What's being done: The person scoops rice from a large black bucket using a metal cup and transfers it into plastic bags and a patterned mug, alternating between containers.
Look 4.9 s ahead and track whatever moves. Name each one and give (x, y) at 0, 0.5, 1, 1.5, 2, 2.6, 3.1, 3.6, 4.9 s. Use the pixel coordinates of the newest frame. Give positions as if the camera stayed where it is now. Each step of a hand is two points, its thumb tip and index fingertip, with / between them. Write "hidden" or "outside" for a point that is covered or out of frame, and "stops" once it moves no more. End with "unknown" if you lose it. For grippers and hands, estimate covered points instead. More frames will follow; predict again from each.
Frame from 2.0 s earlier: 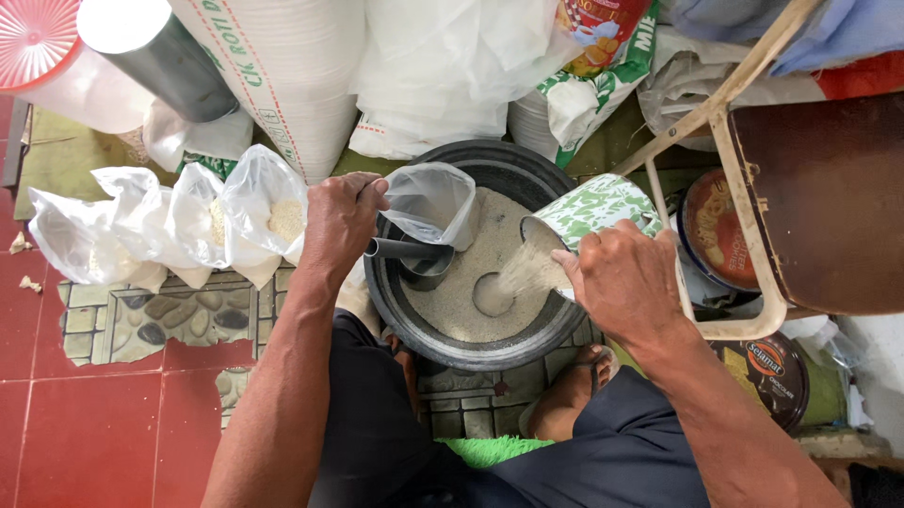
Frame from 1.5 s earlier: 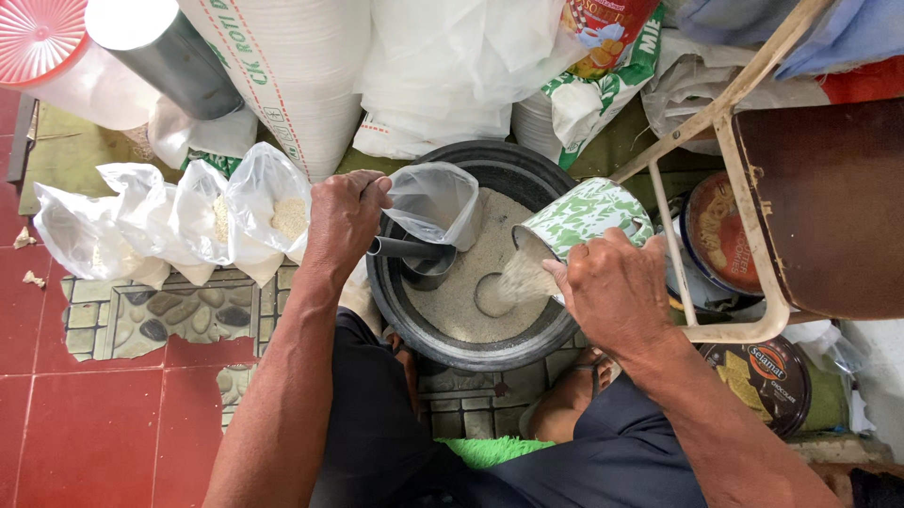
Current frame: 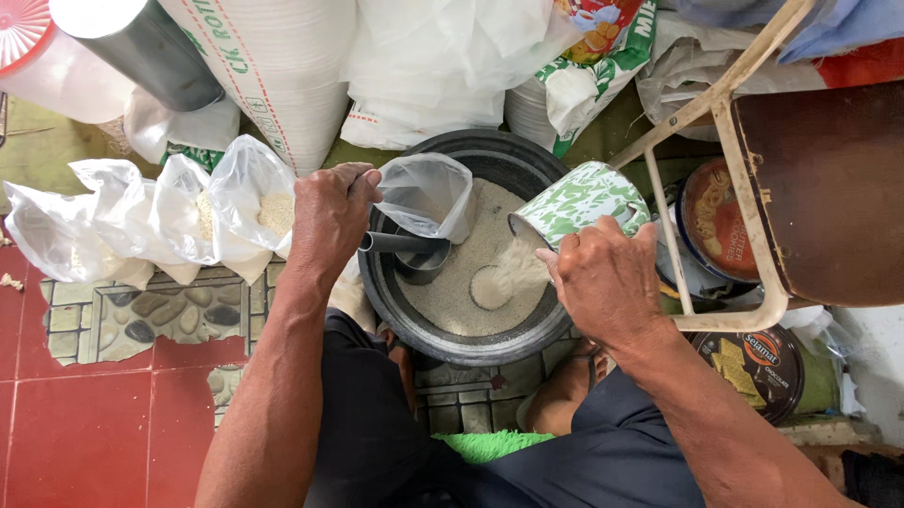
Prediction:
green and white patterned mug: (579, 214) (580, 209) (558, 221) (522, 222) (515, 218) stops
wide short metal cup: (421, 262) (421, 262) (421, 262) (421, 262) (421, 262) (428, 279) (435, 287) stops
short gray pipe: (403, 244) (403, 244) (403, 244) (403, 244) (403, 243) (406, 243) (392, 204) (395, 202) (335, 224)
left hand: (374, 171)/(377, 171) (376, 172)/(380, 172) (381, 168)/(385, 167) (363, 201)/(355, 205) (391, 255)/(368, 243) (368, 236)/(362, 238) (353, 220)/(347, 224) (350, 217)/(358, 221) (351, 239)/(356, 230)
right hand: (542, 256)/(578, 257) (545, 248)/(582, 252) (587, 218)/(599, 237) (549, 234)/(545, 243) (454, 270)/(453, 271) (452, 284)/(458, 281) (453, 283)/(464, 298) (485, 306)/(508, 279) (488, 303)/(515, 259)

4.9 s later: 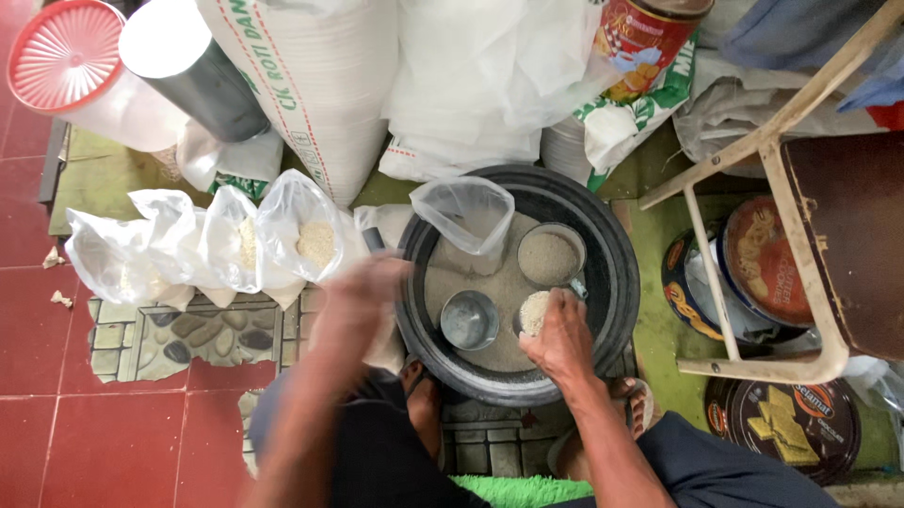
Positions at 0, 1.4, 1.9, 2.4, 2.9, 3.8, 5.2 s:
tall dark metal measuring cup: (538, 315) (550, 307) (564, 302) (563, 305) (565, 306) (582, 298) (589, 284)
wide short metal cup: (469, 320) (469, 320) (492, 314) (493, 314) (488, 315) (494, 322) (494, 322)
left hand: (396, 274)/(398, 265) (457, 321)/(431, 306) (480, 325)/(477, 333) (477, 332)/(471, 341) (462, 315)/(463, 325) (452, 244)/(442, 259) (358, 226)/(369, 240)
right hand: (523, 339)/(552, 294) (554, 314)/(571, 297) (568, 314)/(596, 291) (569, 318)/(600, 293) (563, 319)/(599, 292) (577, 312)/(618, 283) (583, 301)/(629, 274)

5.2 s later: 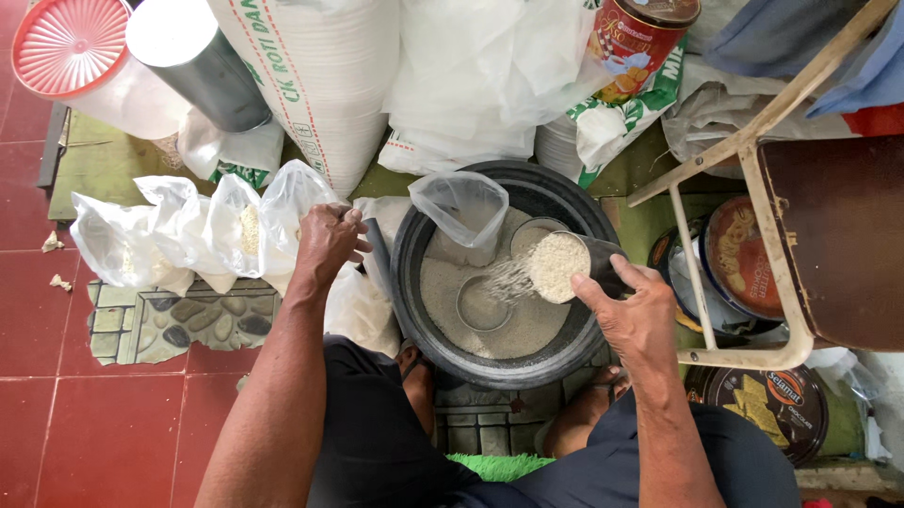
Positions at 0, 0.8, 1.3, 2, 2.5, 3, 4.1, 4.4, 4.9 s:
tall dark metal measuring cup: (576, 268) (576, 269) (582, 268) (589, 271) (581, 273) (589, 268) (606, 266) stops
left hand: (359, 210)/(369, 224) (362, 214)/(354, 217) (365, 216)/(354, 217) (365, 214)/(352, 215) (361, 214)/(349, 214) stops
right hand: (570, 283)/(614, 259) (567, 283)/(618, 260) (568, 280)/(622, 256) (571, 282)/(630, 255) (564, 286)/(622, 258) (566, 285)/(627, 255) (579, 285)/(638, 255) stops

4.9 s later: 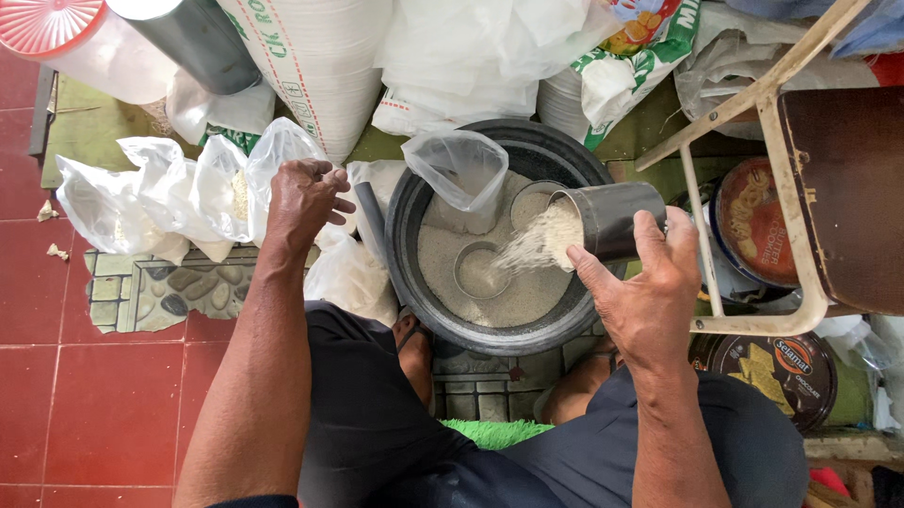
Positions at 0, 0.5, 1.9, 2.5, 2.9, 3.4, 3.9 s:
tall dark metal measuring cup: (607, 223) (602, 212) (591, 215) (587, 205) stops
right hand: (574, 246)/(639, 212) (568, 240)/(633, 207) (556, 247)/(620, 210) (551, 240)/(612, 202) (552, 240)/(614, 208) (551, 244)/(610, 212) (546, 246)/(606, 213)

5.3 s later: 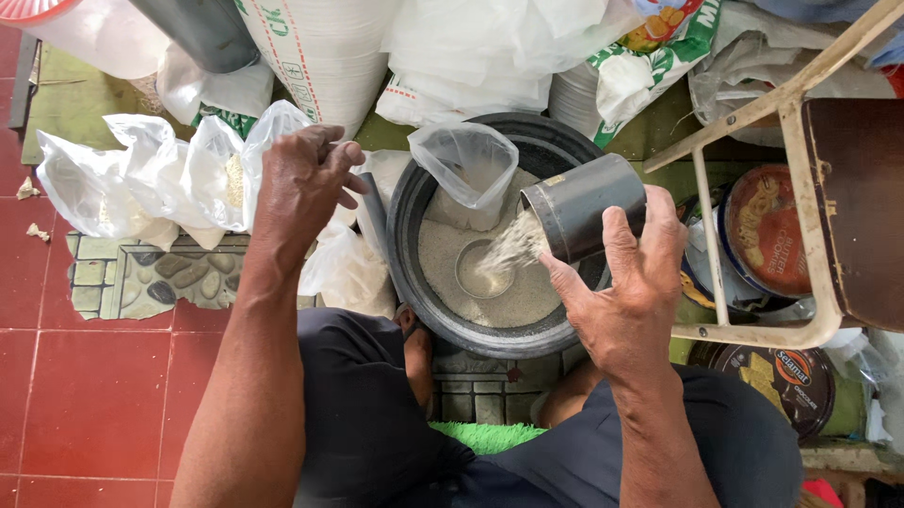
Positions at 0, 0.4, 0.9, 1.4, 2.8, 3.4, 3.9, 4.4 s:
tall dark metal measuring cup: (585, 207) (586, 202) (573, 207) (585, 207) (577, 209) (574, 202) (566, 202) (563, 203)
left hand: (359, 147)/(355, 144) (361, 155)/(366, 143) (359, 154)/(363, 153) (362, 158)/(362, 145) (376, 155)/(371, 138) (385, 151)/(386, 139) (388, 150)/(386, 138) (405, 157)/(399, 140)
right hand: (544, 251)/(606, 217) (547, 243)/(607, 208) (541, 251)/(597, 215) (549, 247)/(609, 212) (543, 252)/(597, 215) (544, 248)/(593, 217) (543, 250)/(582, 215) (556, 255)/(572, 214)

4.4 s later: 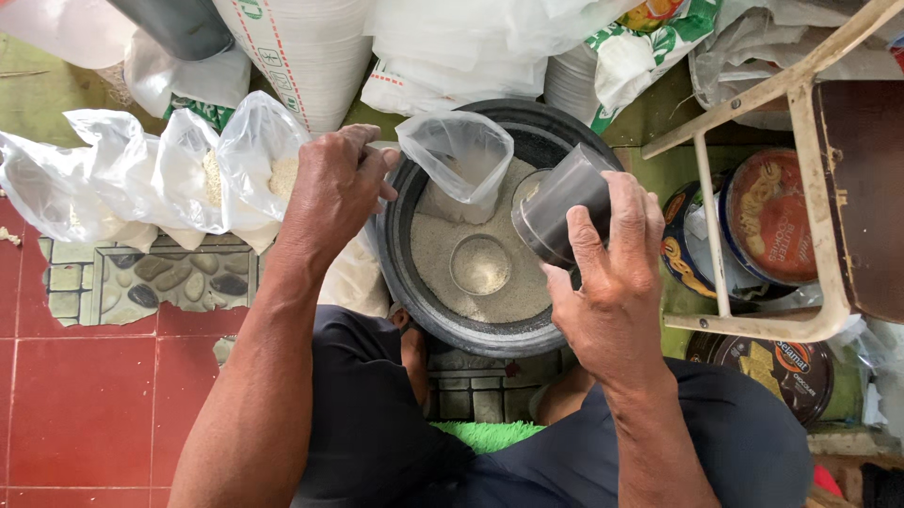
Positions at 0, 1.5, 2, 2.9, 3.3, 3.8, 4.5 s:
green and white patterned mug: (525, 190) (525, 190) (525, 190) (525, 190) (525, 190) (525, 190) (557, 212)
tall dark metal measuring cup: (566, 206) (569, 235) (582, 250) (508, 262) stops
wide short metal cup: (480, 264) (480, 264) (455, 262) stops
left hand: (392, 155)/(385, 134) (450, 225)/(441, 231) (432, 261)/(431, 266) (430, 244)/(426, 253) (404, 201)/(396, 208) (357, 178)/(343, 182) (379, 168)/(370, 166)
right hand: (557, 259)/(576, 217) (577, 244)/(601, 235) (595, 260)/(586, 260) (520, 275)/(525, 275) (518, 276)/(517, 283) (579, 227)/(586, 230) (566, 226)/(585, 232)

